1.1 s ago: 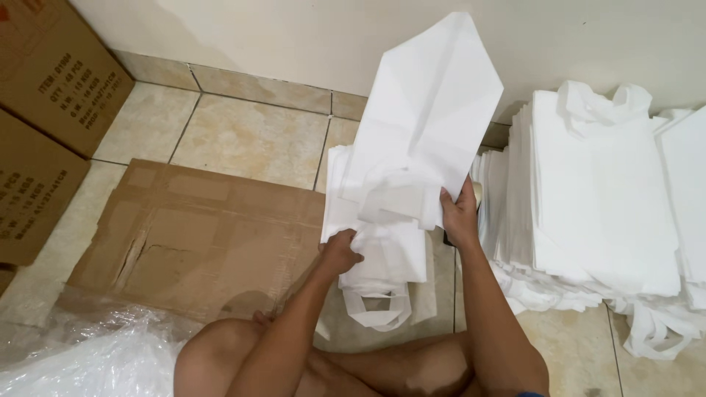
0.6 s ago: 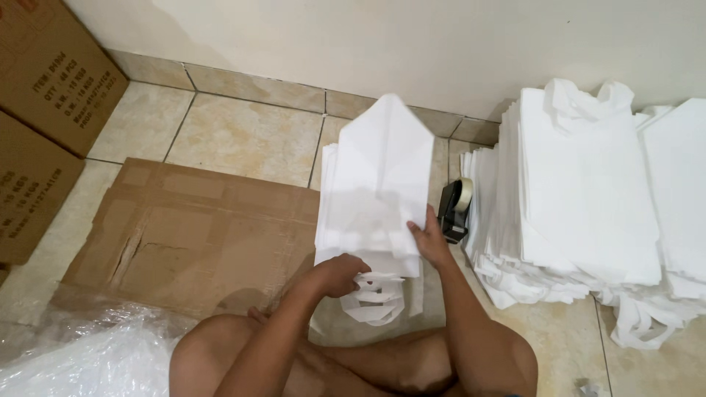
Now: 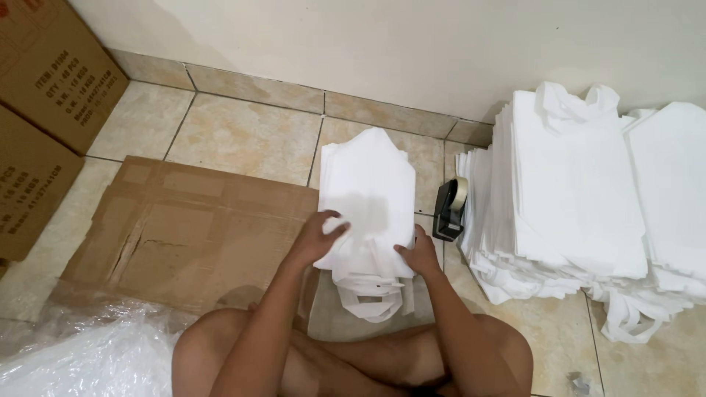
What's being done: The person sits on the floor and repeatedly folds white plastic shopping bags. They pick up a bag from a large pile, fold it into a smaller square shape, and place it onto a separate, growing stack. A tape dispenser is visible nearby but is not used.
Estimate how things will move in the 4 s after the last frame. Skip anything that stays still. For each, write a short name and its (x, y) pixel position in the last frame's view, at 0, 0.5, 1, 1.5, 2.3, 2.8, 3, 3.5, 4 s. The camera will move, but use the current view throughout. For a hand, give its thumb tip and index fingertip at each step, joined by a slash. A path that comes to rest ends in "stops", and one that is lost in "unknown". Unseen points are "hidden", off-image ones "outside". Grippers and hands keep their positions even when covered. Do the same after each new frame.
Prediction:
white shopping bag: (577, 184) (577, 184) (577, 184) (577, 184) (587, 176) outside outside (623, 264) (427, 120)
left hand: (351, 240)/(342, 228) (334, 253)/(326, 237) (339, 235)/(324, 214) (498, 249)/(504, 235) (534, 262)/(545, 246) (525, 256)/(526, 245) (487, 239)/(496, 250) (483, 278)/(484, 213) (363, 151)/(368, 138)
right hand: (396, 248)/(415, 230) (396, 246)/(415, 230) (405, 239)/(422, 224) (525, 245)/(524, 231) (654, 267)/(647, 258) outside outside outside/(698, 194) (503, 220)/(489, 174)

